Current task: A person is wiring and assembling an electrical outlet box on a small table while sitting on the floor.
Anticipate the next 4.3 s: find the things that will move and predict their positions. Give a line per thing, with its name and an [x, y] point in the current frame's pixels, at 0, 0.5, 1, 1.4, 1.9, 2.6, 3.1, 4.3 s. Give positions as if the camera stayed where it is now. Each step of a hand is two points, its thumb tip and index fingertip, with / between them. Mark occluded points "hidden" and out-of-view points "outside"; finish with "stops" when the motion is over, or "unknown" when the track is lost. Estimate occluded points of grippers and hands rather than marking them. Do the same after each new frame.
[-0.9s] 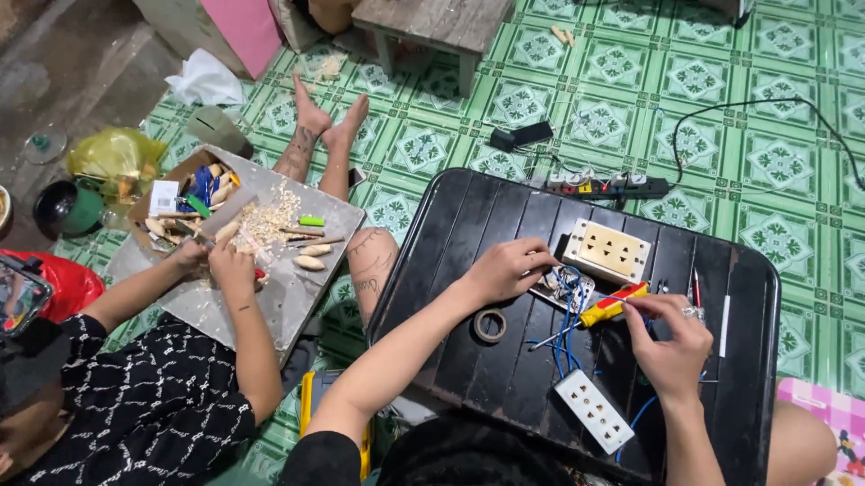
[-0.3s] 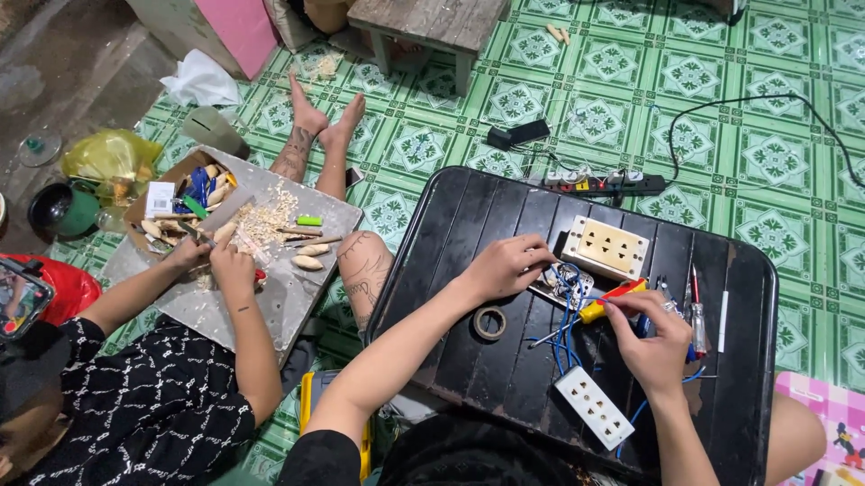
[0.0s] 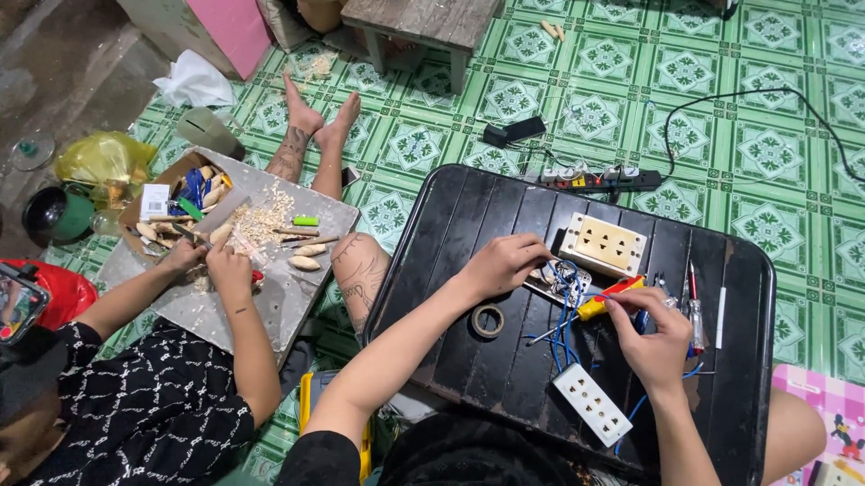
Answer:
left hand: [539, 256]/[547, 260] [542, 254]/[549, 258] [559, 273]/[566, 268] [581, 292]/[577, 290] [576, 283]/[569, 281] [573, 289]/[567, 287] [572, 300]/[569, 297] [574, 297]/[581, 295]
right hand: [607, 298]/[610, 295] [610, 297]/[615, 292] [627, 293]/[627, 287] [617, 298]/[618, 292] [611, 295]/[613, 290] [603, 299]/[604, 293] [606, 299]/[604, 300] [611, 304]/[609, 303]

